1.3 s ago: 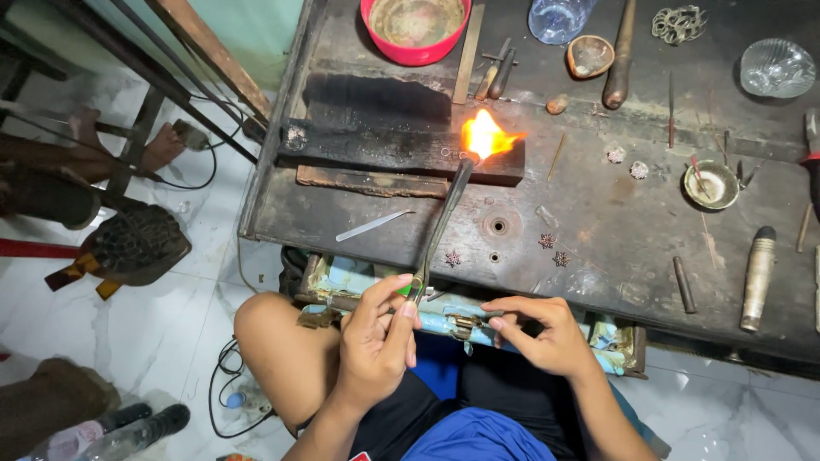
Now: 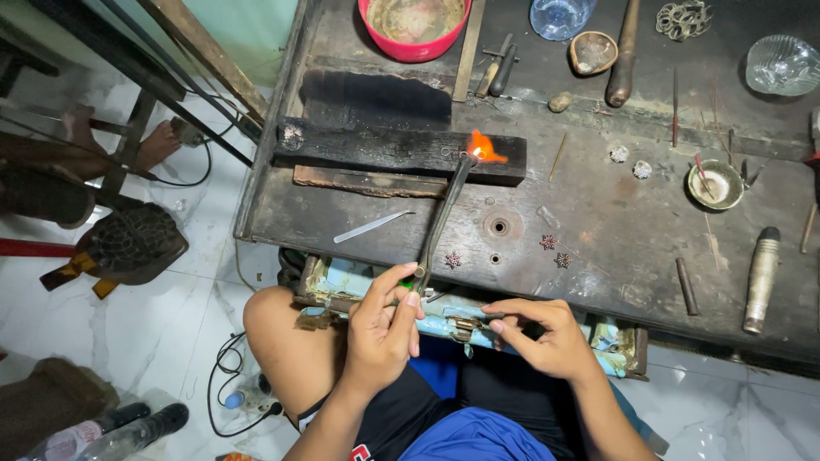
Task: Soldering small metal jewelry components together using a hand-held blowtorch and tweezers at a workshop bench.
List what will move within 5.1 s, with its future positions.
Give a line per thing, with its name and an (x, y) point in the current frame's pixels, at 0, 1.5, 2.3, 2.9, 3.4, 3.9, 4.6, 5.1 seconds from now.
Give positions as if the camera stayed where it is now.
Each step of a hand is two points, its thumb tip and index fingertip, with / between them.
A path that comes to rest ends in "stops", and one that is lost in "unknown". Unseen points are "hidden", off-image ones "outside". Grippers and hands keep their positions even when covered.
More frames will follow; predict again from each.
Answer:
hand-held blowtorch: (442, 220) (259, 71) hidden hidden hidden hidden hidden hidden
green lighter: (407, 283) (401, 374) stops
light blue drawer: (468, 316) (466, 313) (460, 354) (463, 362) stops
steel tweezers: (370, 227) (370, 227) (370, 227) (426, 203) (429, 207) (426, 185) (499, 258) (437, 231)
left hand: (413, 299)/(416, 267) (225, 130)/(237, 128) (327, 218)/(327, 203) (425, 206)/(428, 197) (421, 222)/(421, 215) (422, 193)/(424, 189) (486, 250)/(485, 253) (450, 223)/(451, 225)
right hand: (494, 324)/(485, 313) (503, 356)/(506, 327) (509, 434)/(503, 415) outside/(491, 416) (470, 398)/(463, 370) (465, 377)/(461, 367) (481, 368)/(478, 355) (485, 376)/(480, 361)

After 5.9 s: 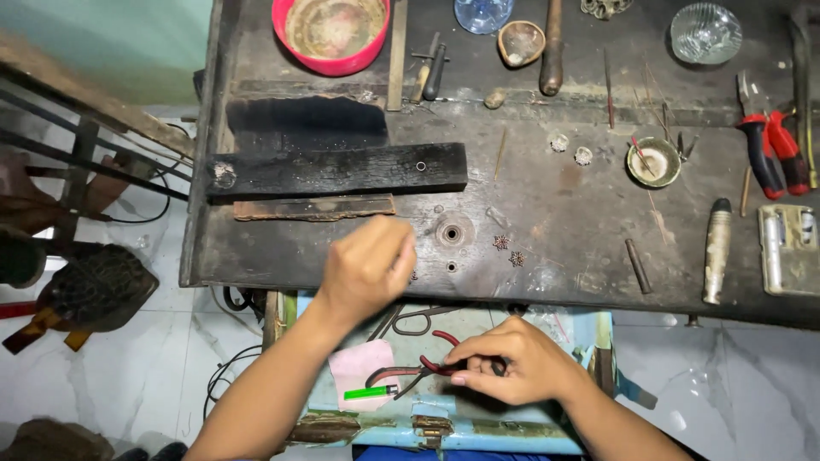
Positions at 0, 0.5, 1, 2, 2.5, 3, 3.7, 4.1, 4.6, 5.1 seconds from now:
steel tweezers: (412, 257) (433, 264) (390, 197) (426, 258) (402, 219) (371, 228) stops
tiny metal ring: (420, 166) (420, 166) (420, 166) (450, 250) hidden hidden hidden hidden hidden hidden
copper star-shaped jewelry piece: (411, 277) (411, 277) (411, 277) (411, 277) (411, 277) (411, 277) (428, 267) stops
thin copper wire: hidden hidden hidden hidden hidden hidden hidden hidden (547, 275) (551, 216)
left hand: (404, 234)/(407, 239) (422, 263)/(422, 263) (383, 204)/(386, 203) (414, 259)/(414, 260) (389, 227)/(390, 226) (423, 279)/(419, 249) (438, 275)/(430, 260) (438, 269)/(437, 256) stops
right hand: (452, 381)/(446, 365) (449, 383)/(444, 366) (448, 386)/(442, 370) (449, 382)/(443, 367) (458, 375)/(451, 359) (480, 335)/(481, 335) (525, 266)/(527, 247) (550, 255)/(558, 237) (559, 251)/(566, 234) (550, 230)/(559, 209)

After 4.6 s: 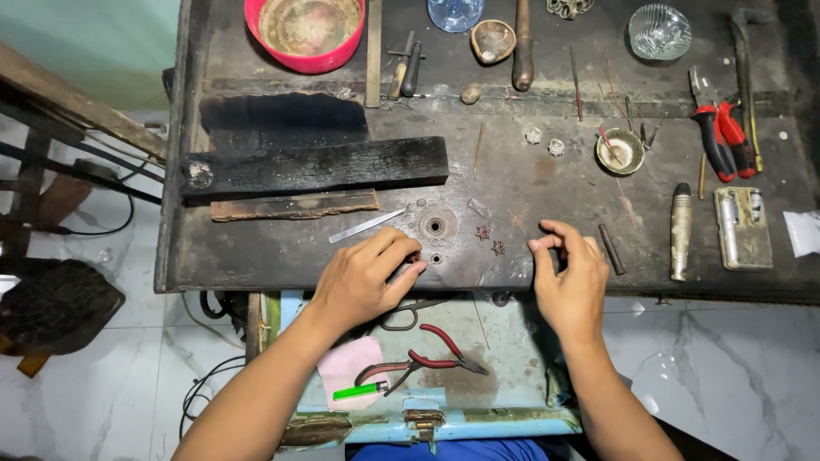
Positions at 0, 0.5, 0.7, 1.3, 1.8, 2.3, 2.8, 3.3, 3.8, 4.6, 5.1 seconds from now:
copper star-shaped jewelry piece: (414, 257) (414, 258) (413, 257) (414, 224) (408, 228) (406, 228) (407, 228) (414, 233) (442, 269) (463, 288) (463, 294)
thin copper wire: (527, 265) (527, 208) stops
left hand: (419, 266)/(418, 252) (419, 265)/(417, 252) (418, 265)/(418, 253) (420, 232)/(414, 219) (413, 236)/(403, 214) (411, 233)/(402, 214) (412, 234)/(404, 216) (415, 244)/(401, 219) (444, 283)/(419, 247) (449, 295)/(448, 288) (451, 300)/(448, 289)
right hand: (535, 242)/(542, 226) (527, 223)/(534, 202) (507, 220)/(511, 192) (439, 345)/(428, 334) (413, 352)/(405, 353) (470, 258)/(473, 238) (478, 259)/(470, 236) (433, 351)/(412, 333) (467, 285)/(473, 267) (467, 298)/(481, 292) (467, 304)/(478, 291)

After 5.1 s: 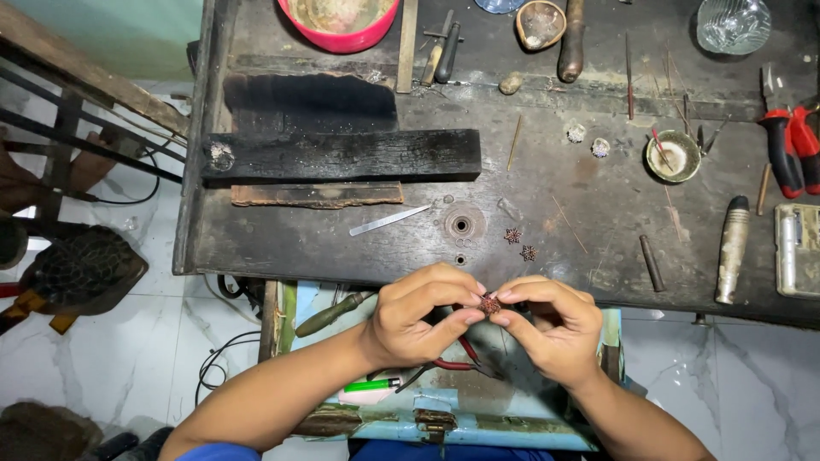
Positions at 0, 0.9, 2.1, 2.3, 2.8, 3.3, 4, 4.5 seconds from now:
copper star-shaped jewelry piece: (489, 305) (485, 305) (453, 262) (431, 232) (439, 236) (456, 253) (473, 271) (471, 272)
copper star-shaped jewelry piece: (511, 236) (511, 236) (511, 236) (511, 236) (508, 253) (495, 253) (488, 275) (486, 275)
dark star-shaped jewelry piece: (528, 254) (528, 254) (528, 254) (528, 254) (521, 259) (501, 259) (496, 289) (493, 291)
left hand: (477, 313)/(475, 301) (484, 323)/(472, 293) (462, 268)/(450, 255) (437, 239)/(426, 223) (444, 244)/(432, 226) (461, 262)/(457, 243) (475, 280)/(468, 261) (475, 280)/(461, 264)
right hand: (492, 313)/(505, 301) (497, 311)/(509, 303) (533, 261)/(550, 232) (528, 250)/(547, 221) (509, 264)/(507, 230) (503, 264)/(502, 232) (501, 272)/(490, 259) (498, 275)/(490, 266)

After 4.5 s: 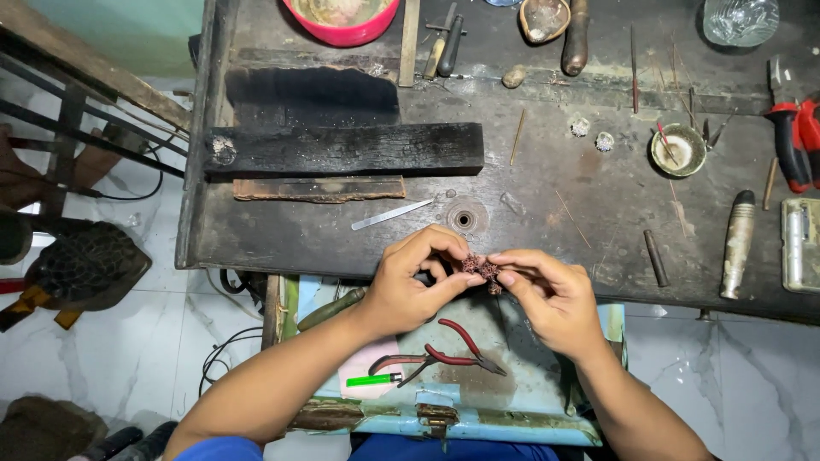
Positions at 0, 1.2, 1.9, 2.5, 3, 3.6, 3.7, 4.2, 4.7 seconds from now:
copper star-shaped jewelry piece: (473, 265) (466, 260) (475, 268) (467, 248) (461, 242) (466, 251) (466, 253) (476, 263) (519, 249)
copper star-shaped jewelry piece: (488, 269) (482, 264) (487, 270) (529, 244) (540, 233) (534, 236) stops
dark star-shaped jewelry piece: (495, 284) (497, 273) (501, 270) (519, 241) (523, 235) (520, 236) (521, 238) (529, 241) (529, 241)
left hand: (477, 273)/(463, 258) (473, 270)/(451, 259) (479, 274)/(462, 264) (469, 258)/(464, 244) (460, 251)/(459, 233) (466, 258)/(462, 241) (468, 261)/(462, 242) (476, 269)/(477, 252) (459, 254)/(457, 232)
right hand: (501, 268)/(492, 259) (498, 289)/(508, 256) (496, 287)/(504, 251) (513, 249)/(514, 234) (532, 239)/(535, 222) (526, 242)/(523, 225) (529, 241)/(525, 228) (499, 272)/(502, 253) (519, 256)/(526, 248)

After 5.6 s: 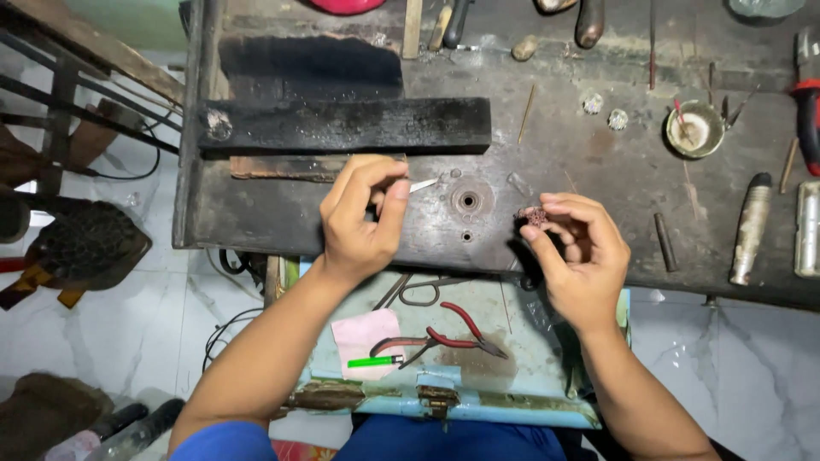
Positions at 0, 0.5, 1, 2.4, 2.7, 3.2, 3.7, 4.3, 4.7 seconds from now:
copper star-shaped jewelry piece: (534, 216) (532, 205) (506, 224) hidden (507, 223) stops
ornate silver ring: (618, 119) (618, 119) (618, 119) (506, 245) (484, 271) (481, 278) (481, 281) (480, 277) (479, 269)
left hand: (403, 181)/(406, 172) (439, 212)/(446, 212) (444, 218)/(452, 219) (451, 234)/(449, 225) (469, 278)/(472, 264) (461, 277)/(467, 268) (464, 278)/(469, 269) stops
right hand: (529, 224)/(548, 208) (529, 212)/(538, 191) (506, 234)/(506, 212) (491, 253)/(530, 220) (485, 279)/(497, 273) (488, 280)/(516, 265) (490, 286)/(510, 276) (485, 289)/(497, 276) (485, 285)/(501, 261)

